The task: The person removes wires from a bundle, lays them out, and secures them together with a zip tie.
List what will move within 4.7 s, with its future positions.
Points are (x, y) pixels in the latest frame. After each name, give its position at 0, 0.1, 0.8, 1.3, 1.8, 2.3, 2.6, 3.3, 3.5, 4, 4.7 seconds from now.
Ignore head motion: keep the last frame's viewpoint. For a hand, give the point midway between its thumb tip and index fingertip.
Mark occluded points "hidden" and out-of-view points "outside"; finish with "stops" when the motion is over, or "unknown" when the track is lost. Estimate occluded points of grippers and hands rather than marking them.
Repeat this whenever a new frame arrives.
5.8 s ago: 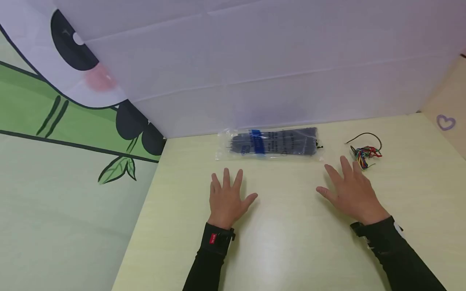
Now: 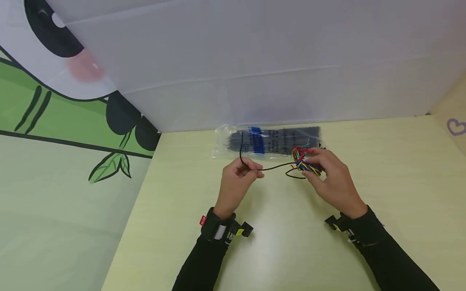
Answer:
bundle of multicolored wires: (304, 160) (302, 160) (287, 171) (297, 163) (295, 164) (282, 171) (286, 170) (285, 170) (288, 169) (299, 167) (312, 161)
black wire: (275, 167) (274, 166) (279, 145) (282, 172) (280, 164) (265, 164) (305, 157) (294, 152) (279, 152) (283, 173) (291, 182)
left hand: (251, 170) (249, 167) (276, 177) (264, 170) (277, 180) (272, 188) (270, 190) (282, 186) (284, 190) (282, 191) (265, 198)
right hand: (297, 170) (296, 171) (285, 173) (296, 164) (292, 170) (280, 182) (284, 177) (285, 177) (288, 173) (295, 170) (308, 163)

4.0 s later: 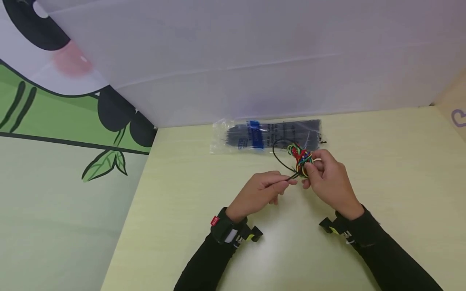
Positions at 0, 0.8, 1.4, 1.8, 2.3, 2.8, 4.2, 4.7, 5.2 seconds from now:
bundle of multicolored wires: (301, 159) (315, 152) (294, 161) (284, 161) (283, 162) (283, 161) (328, 140) (357, 140) (384, 149)
black wire: (285, 166) (294, 175) (278, 188) (269, 217) (275, 214) (283, 201) (284, 163) (289, 165) (283, 187)
left hand: (285, 185) (268, 192) (264, 169) (281, 176) (274, 176) (273, 172) (248, 174) (244, 177) (242, 179)
right hand: (298, 163) (311, 155) (290, 166) (280, 175) (279, 175) (283, 171) (331, 148) (360, 148) (386, 160)

